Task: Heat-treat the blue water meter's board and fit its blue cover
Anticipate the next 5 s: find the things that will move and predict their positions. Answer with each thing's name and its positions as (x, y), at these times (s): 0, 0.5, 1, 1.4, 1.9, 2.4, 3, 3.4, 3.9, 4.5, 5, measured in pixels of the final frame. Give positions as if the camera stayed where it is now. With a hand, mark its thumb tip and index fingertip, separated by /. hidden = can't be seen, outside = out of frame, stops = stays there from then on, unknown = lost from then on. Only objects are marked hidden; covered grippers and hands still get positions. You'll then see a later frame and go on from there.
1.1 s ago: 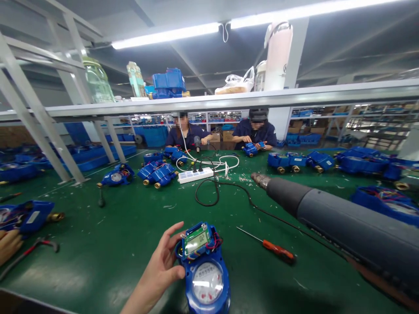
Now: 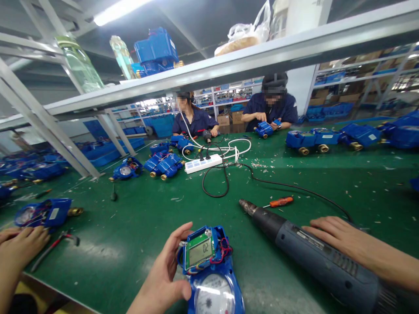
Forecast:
grey heat gun: (311, 256) (304, 260) stops
blue water meter body: (213, 286) (213, 288) (216, 292) (219, 294) stops
LCD circuit board in blue holder: (199, 250) (196, 256) (193, 257) (191, 252) (192, 251) (192, 250) (189, 255) (185, 259) (188, 257) (184, 263) (179, 266)
left hand: (183, 293)/(189, 227) (190, 294)/(197, 235) (192, 296)/(195, 235) (196, 286)/(193, 233) (203, 272)/(185, 237) (203, 267)/(183, 239) (203, 264)/(179, 249) (201, 266)/(177, 253) (204, 263)/(179, 252) (199, 302)/(186, 231) (194, 306)/(179, 234)
right hand: (329, 244)/(302, 233) (251, 240)/(238, 244) (210, 260)/(216, 266) (211, 253)/(215, 270) (219, 227)/(207, 233) (212, 246)/(220, 253) (217, 243)/(212, 250) (208, 249)/(202, 255) (204, 259)/(199, 269) (197, 261)/(197, 251) (215, 234)/(192, 222)

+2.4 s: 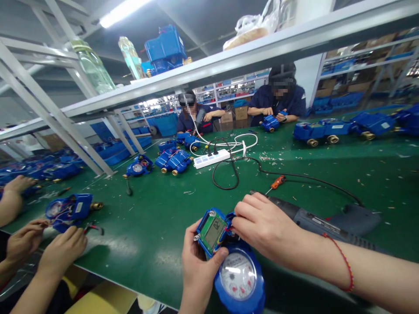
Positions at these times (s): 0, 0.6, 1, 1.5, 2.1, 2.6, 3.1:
blue water meter body: (237, 269) (237, 269) (237, 269) (237, 269) (237, 269) (237, 269) (237, 279)
LCD circuit board in blue holder: (213, 232) (211, 237) (208, 240) (210, 238) (208, 242) (205, 244) (205, 248)
left hand: (225, 246)/(204, 224) (225, 243)/(200, 232) (224, 245)/(200, 235) (226, 242)/(201, 234) (226, 273)/(206, 215) (221, 276)/(202, 217) (195, 278)/(195, 222)
right hand: (233, 226)/(241, 233) (238, 224)/(234, 230) (229, 230)/(224, 234) (229, 235)/(227, 242) (222, 238)/(222, 229) (236, 216)/(216, 204) (232, 254)/(224, 258)

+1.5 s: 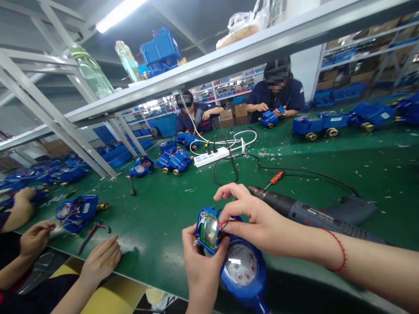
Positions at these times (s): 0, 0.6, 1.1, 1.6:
LCD circuit board in blue holder: (209, 231) (206, 234) (203, 236) (203, 240)
left hand: (224, 234)/(201, 228) (223, 261)/(205, 210) (219, 265)/(200, 212) (194, 266)/(194, 216)
right hand: (225, 226)/(222, 232) (219, 229)/(218, 221) (232, 209)/(211, 199) (229, 244)/(221, 248)

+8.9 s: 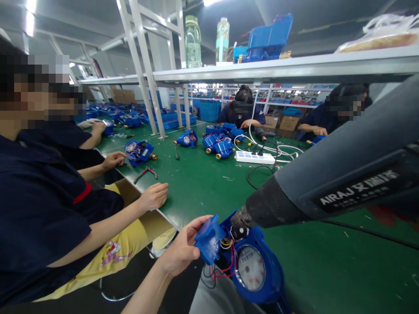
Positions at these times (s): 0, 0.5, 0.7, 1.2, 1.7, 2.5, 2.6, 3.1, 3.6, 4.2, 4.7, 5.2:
grey heat gun: hidden hidden (206, 180) (199, 179) (120, 167) stops
blue water meter body: (252, 264) (252, 264) (252, 264) (252, 264) (247, 276) (252, 271) (251, 272) (247, 271) (254, 279) (253, 274) (246, 266) (248, 264)
LCD circuit board in blue holder: (209, 240) (208, 244) (209, 243) (211, 243) (212, 245) (213, 252) (214, 252) (214, 251) (212, 259) (208, 255) (205, 253) (204, 254)
left hand: (198, 253)/(212, 218) (195, 260)/(211, 222) (195, 262)/(211, 221) (200, 263)/(211, 222) (207, 269)/(213, 224) (203, 280)/(206, 228) (205, 284)/(207, 228) (211, 286)/(210, 227) (209, 300)/(207, 234) (205, 277)/(204, 234) (196, 250)/(205, 235) (198, 264)/(202, 238)

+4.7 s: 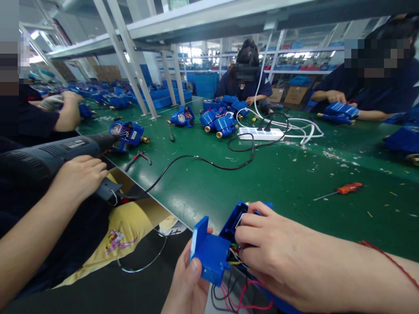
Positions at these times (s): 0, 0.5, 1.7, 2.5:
blue water meter body: (259, 262) (261, 258) (270, 269) (287, 269)
LCD circuit board in blue holder: (209, 253) (208, 257) (202, 259) (233, 236)
left hand: (197, 254)/(208, 228) (200, 276)/(204, 233) (214, 258)/(207, 246) (240, 257)/(209, 220)
right hand: (246, 273)/(258, 275) (233, 255)/(240, 258) (233, 255)/(240, 258) (257, 236)/(266, 246)

